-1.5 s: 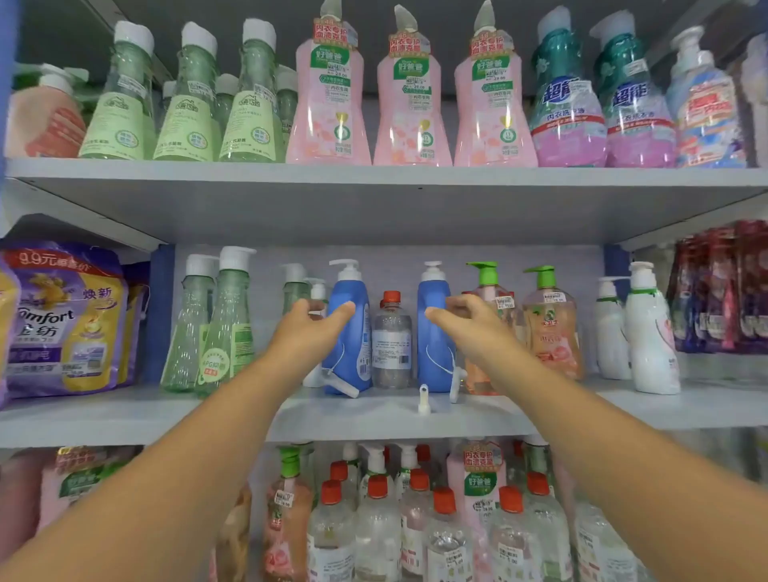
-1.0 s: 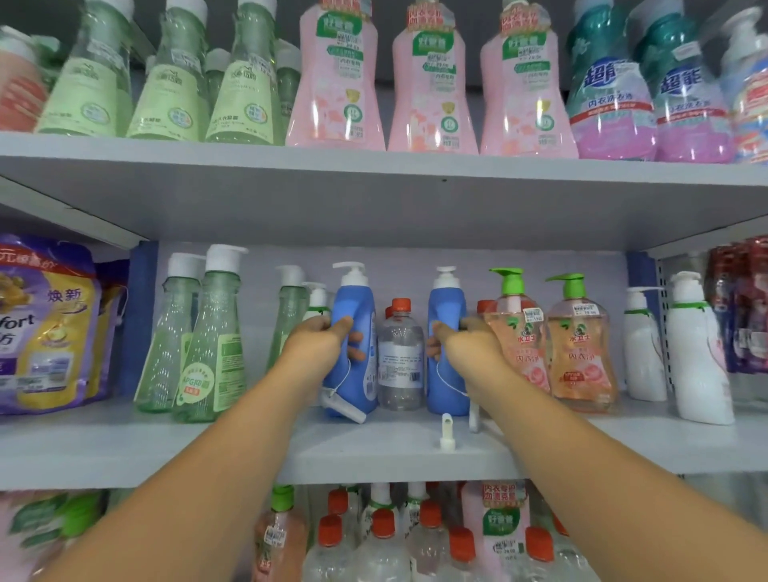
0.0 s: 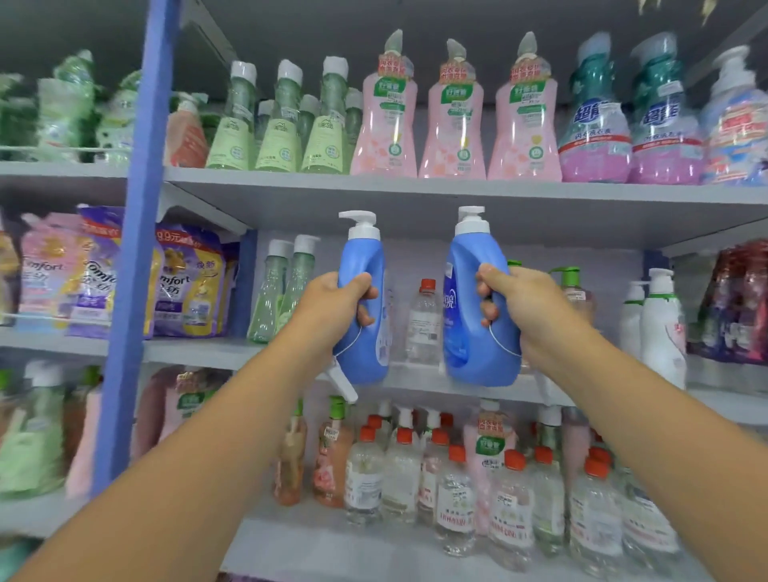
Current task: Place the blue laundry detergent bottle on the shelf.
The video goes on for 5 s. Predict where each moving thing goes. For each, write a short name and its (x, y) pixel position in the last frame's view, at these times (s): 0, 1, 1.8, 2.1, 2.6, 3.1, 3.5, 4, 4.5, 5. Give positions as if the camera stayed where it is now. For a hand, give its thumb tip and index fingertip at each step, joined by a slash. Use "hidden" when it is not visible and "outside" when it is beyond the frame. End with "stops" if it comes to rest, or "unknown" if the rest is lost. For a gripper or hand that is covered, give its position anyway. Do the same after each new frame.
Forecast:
blue pump detergent bottle: (362, 308) outside outside outside outside stops
blue pump detergent bottle: (480, 307) outside outside outside outside outside hidden hidden hidden hidden
left hand: (363, 278)/(371, 296) outside outside outside outside outside outside outside outside outside
right hand: (479, 268)/(478, 288) outside outside outside outside outside outside outside outside outside

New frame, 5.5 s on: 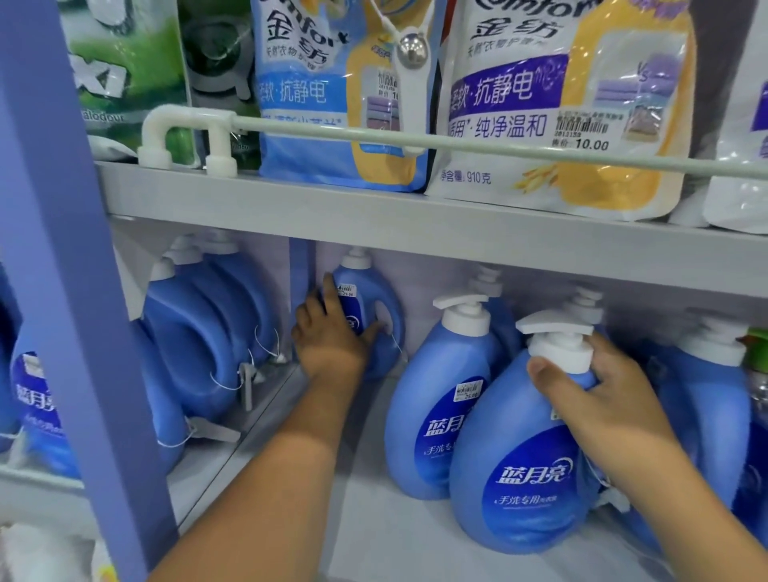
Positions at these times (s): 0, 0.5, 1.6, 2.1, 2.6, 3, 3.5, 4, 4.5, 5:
blue pump detergent bottle: (528, 456) (503, 447) (322, 412) (320, 394) (335, 381) (338, 366) (337, 369) stops
blue pump detergent bottle: (438, 410) (422, 396) (362, 310) (361, 304) (379, 309) stops
blue pump detergent bottle: (500, 322) (500, 322) (500, 322) (500, 322) (500, 322) (500, 322) (500, 322) (450, 386) (462, 358) (451, 349)
left hand: (379, 320)/(321, 274) (422, 410)/(405, 356) (323, 419)/(274, 358) (294, 398)/(268, 352) (317, 388)/(282, 347) (337, 369)/(302, 339) (319, 360)/(304, 347) (321, 366)/(289, 346) (337, 386)/(295, 350) (346, 397)/(288, 343)
right hand: (533, 359)/(532, 346) (502, 344)/(508, 340) (379, 307)/(375, 315) (341, 306)/(348, 295) (403, 328)/(410, 303) (351, 380)/(373, 335) (356, 386)/(374, 340) (437, 329)/(462, 298) (451, 303)/(461, 282) (457, 295)/(472, 264)

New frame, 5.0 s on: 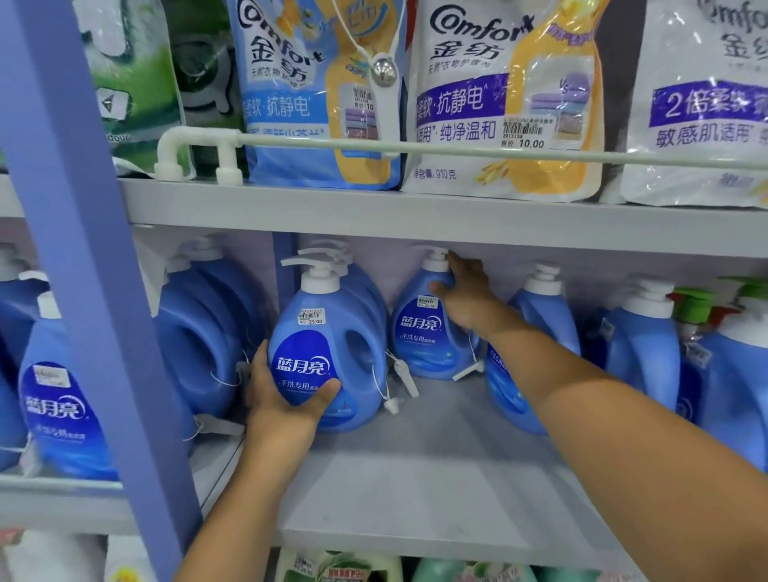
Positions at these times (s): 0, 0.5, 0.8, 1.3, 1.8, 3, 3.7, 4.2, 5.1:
blue pump detergent bottle: (732, 402) (732, 402) (732, 402) (732, 402) (732, 402) (564, 419) (455, 367) (451, 366) (422, 323)
blue pump detergent bottle: (326, 358) (325, 355) (326, 357) (327, 356) (328, 356) (358, 318) stops
blue pump detergent bottle: (433, 324) (457, 333) (457, 333) (457, 333) (457, 333) hidden hidden hidden hidden
blue pump detergent bottle: (532, 358) (536, 361) (517, 372) (446, 345) (440, 345) (425, 316) stops
blue pump detergent bottle: (636, 358) (636, 358) (636, 358) (636, 358) (636, 358) (493, 450) (367, 421) (331, 395) (337, 393)
left hand: (341, 381)/(282, 338) (343, 391)/(279, 340) (341, 383)/(276, 339) (337, 383)/(279, 341) (340, 383)/(275, 340) (520, 479)/(487, 528) (403, 410)/(318, 324) (366, 393)/(272, 337) (368, 407)/(265, 351)
right hand: (434, 282)/(445, 254) (517, 312)/(550, 291) (492, 328)/(507, 307) (448, 311)/(457, 277) (468, 319)/(474, 293) (551, 427)/(572, 373) (440, 406)/(489, 321) (445, 401)/(486, 330) (763, 404)/outside

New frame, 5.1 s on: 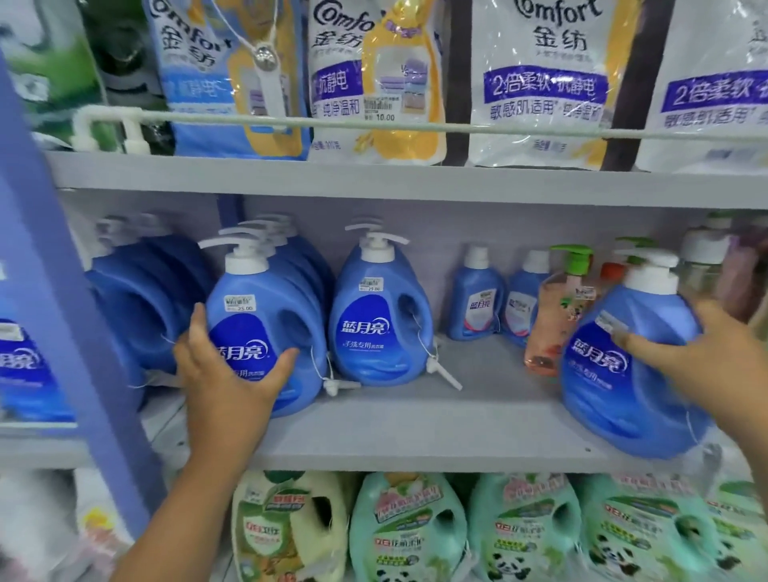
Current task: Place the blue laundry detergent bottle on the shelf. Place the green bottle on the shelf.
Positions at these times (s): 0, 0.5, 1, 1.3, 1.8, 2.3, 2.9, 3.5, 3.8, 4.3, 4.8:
blue pump detergent bottle: (636, 366) (395, 355) (383, 346) (386, 347) (375, 349) (378, 349) (378, 349) (381, 351) (378, 350) (379, 350) (362, 344)
blue pump detergent bottle: (264, 340) (264, 340) (258, 343) (256, 343) (250, 345) (254, 346) (254, 346) (255, 345) (253, 344) (246, 342) (308, 341)
left hand: (296, 354)/(200, 307) (292, 348)/(206, 291) (284, 354)/(199, 294) (205, 327)/(182, 304) (202, 326)/(205, 312) (190, 327)/(203, 317) (190, 322)/(201, 319) (192, 329)/(205, 321) (255, 348)/(188, 308) (272, 361)/(187, 311) (554, 356)/(535, 327)
right hand: (612, 333)/(654, 304) (395, 339)/(411, 291) (385, 328)/(412, 282) (468, 286)/(469, 286) (415, 290)/(397, 301) (434, 253)/(415, 271) (418, 258)/(390, 275) (415, 300)/(417, 286) (348, 394)/(414, 292) (355, 387)/(418, 302) (689, 350)/(729, 323)

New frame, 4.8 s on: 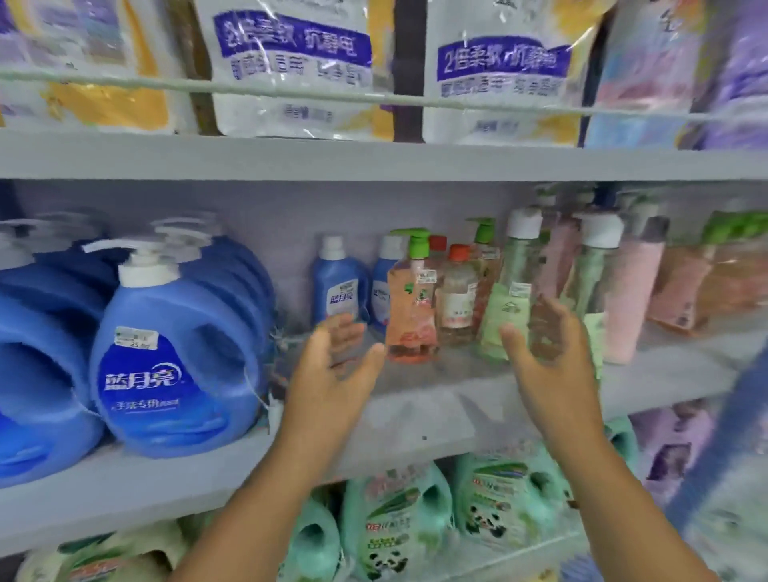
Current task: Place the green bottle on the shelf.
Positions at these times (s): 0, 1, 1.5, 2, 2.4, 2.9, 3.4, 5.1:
green conical pump bottle: (510, 298) (512, 330) (615, 345) outside outside outside outside outside
green conical pump bottle: (588, 306) (588, 335) (726, 350) outside outside outside outside outside
green conical pump bottle: hidden hidden hidden (762, 91) (762, 91) (762, 91) (762, 91) (682, 100)
green conical pump bottle: hidden hidden hidden outside outside outside outside (720, 104)
left hand: (383, 348)/(364, 319) (545, 326)/(513, 294) (659, 374)/(636, 337) outside outside outside outside (715, 72)/(679, 74)
right hand: (505, 325)/(538, 294) (592, 346)/(618, 313) (759, 335)/(755, 322) outside outside outside outside (741, 89)/(716, 88)

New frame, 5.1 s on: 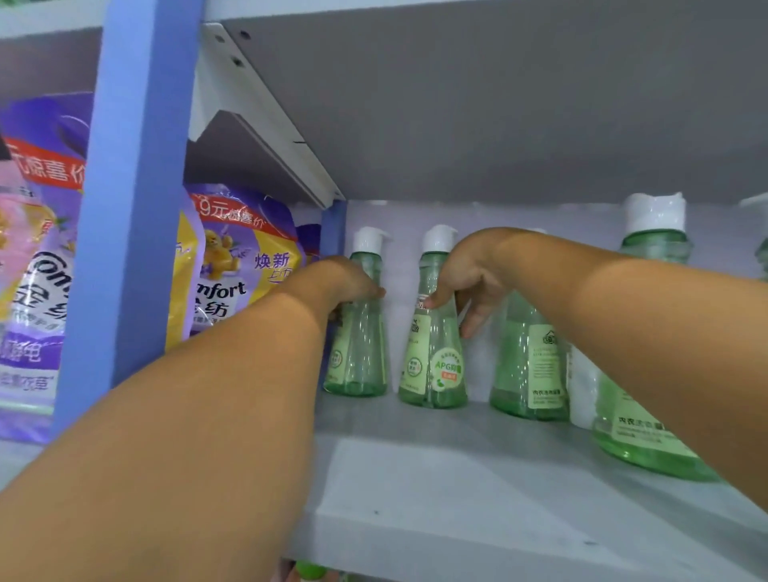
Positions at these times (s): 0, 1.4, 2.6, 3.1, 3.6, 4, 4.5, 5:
green conical pump bottle: (359, 324) (359, 327) (362, 326) (357, 326) (360, 326) (360, 325) (382, 309) (382, 309)
green conical pump bottle: (530, 342) (530, 342) (493, 333) (494, 334) (492, 334) (493, 334) (499, 338) (499, 338)
left hand: (387, 295)/(362, 294) (386, 295)/(365, 290) (440, 305)/(414, 290) (390, 247)/(365, 251) (380, 313)/(356, 312) (383, 304)/(356, 296) (441, 301)/(412, 312) (600, 235)/(555, 273)
right hand: (431, 314)/(443, 308) (408, 296)/(425, 301) (457, 261)/(486, 256) (465, 288)/(490, 286) (469, 323)/(494, 318) (470, 325)/(493, 322) (560, 225)/(552, 223) outside

